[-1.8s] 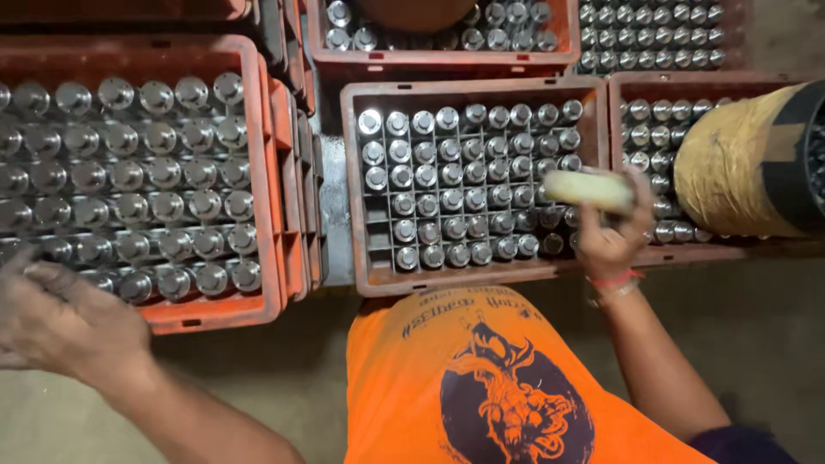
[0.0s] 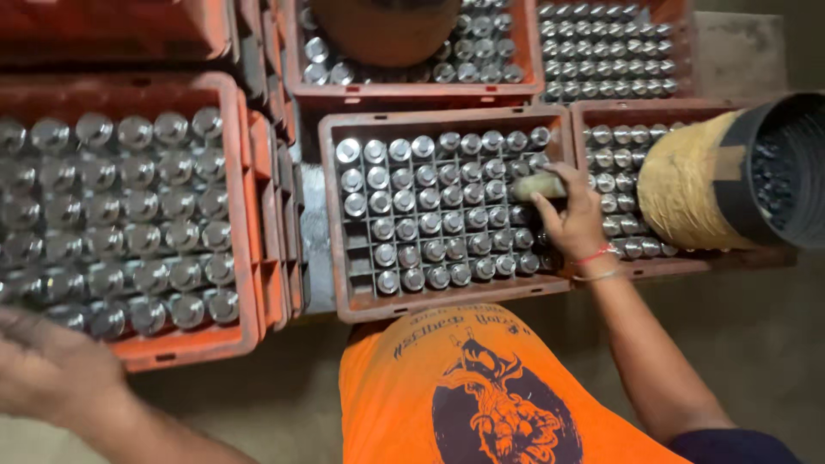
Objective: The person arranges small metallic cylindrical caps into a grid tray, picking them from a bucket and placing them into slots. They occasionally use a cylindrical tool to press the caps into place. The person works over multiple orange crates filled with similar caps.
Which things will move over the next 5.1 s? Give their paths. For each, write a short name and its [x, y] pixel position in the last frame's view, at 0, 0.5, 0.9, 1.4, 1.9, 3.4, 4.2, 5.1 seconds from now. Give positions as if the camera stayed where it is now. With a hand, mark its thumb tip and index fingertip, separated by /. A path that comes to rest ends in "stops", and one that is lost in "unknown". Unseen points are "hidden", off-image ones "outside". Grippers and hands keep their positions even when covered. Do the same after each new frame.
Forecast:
cream cylindrical pressing tool: [539, 187] [591, 224] [550, 271] [607, 240] [614, 178] [558, 148] [579, 208] [572, 204]
right hand: [549, 186]/[570, 156] [568, 230]/[600, 199] [566, 273]/[587, 246] [589, 246]/[604, 231] [584, 188]/[614, 156] [553, 152]/[585, 117] [574, 208]/[607, 177] [568, 204]/[595, 176]

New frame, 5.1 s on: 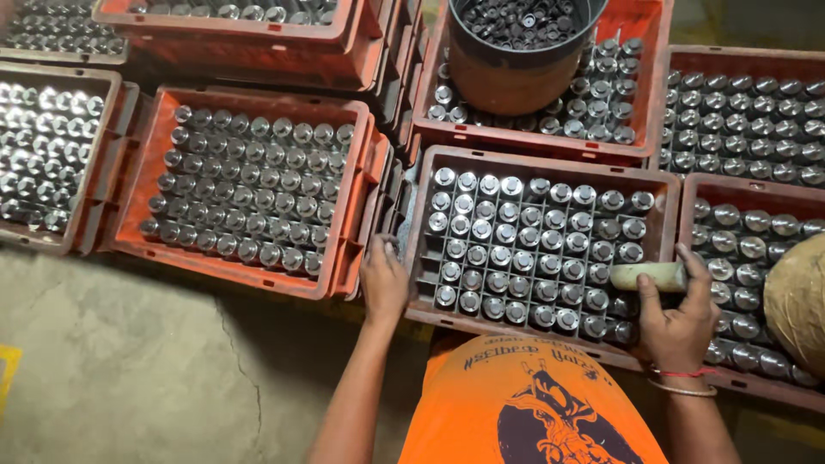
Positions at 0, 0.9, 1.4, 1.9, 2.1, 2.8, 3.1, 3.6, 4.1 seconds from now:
cream cylindrical pressing tool: [647, 276] [640, 274] [644, 274] [648, 274] [645, 272] [645, 265] [597, 245] [500, 181] [433, 217]
left hand: [389, 242]/[391, 236] [507, 25]/[508, 24] [524, 35]/[526, 31] [507, 30]/[494, 19] [472, 169]/[454, 155] [432, 246]/[430, 219] [428, 245]/[429, 218] [414, 279]/[388, 248] [413, 278]/[387, 247]
right hand: [642, 275]/[681, 252] [641, 275]/[677, 245] [642, 274]/[684, 245] [644, 274]/[686, 249] [641, 272]/[683, 247] [640, 267]/[682, 244] [590, 247]/[626, 219] [469, 204]/[486, 155] [425, 222]/[424, 184]

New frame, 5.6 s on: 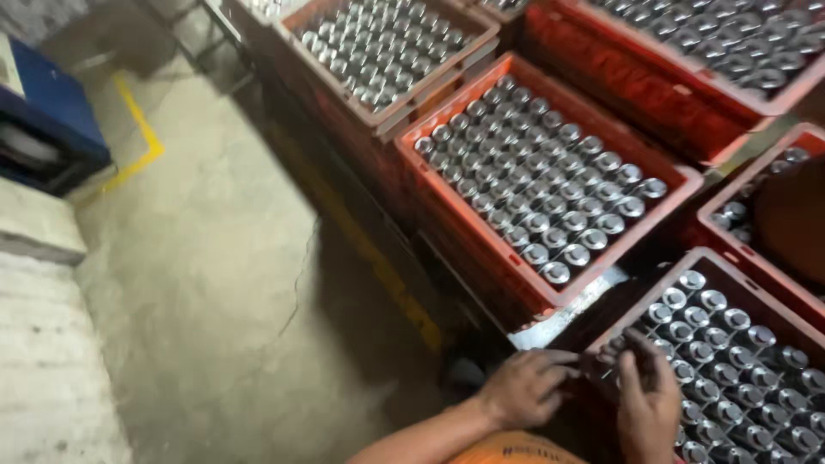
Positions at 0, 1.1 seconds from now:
orange crate of metal cylinders: [539, 178] [496, 202]
left hand: [568, 394]/[567, 372] [409, 251]/[414, 245]
right hand: [625, 356]/[626, 332] [571, 284]/[581, 290]

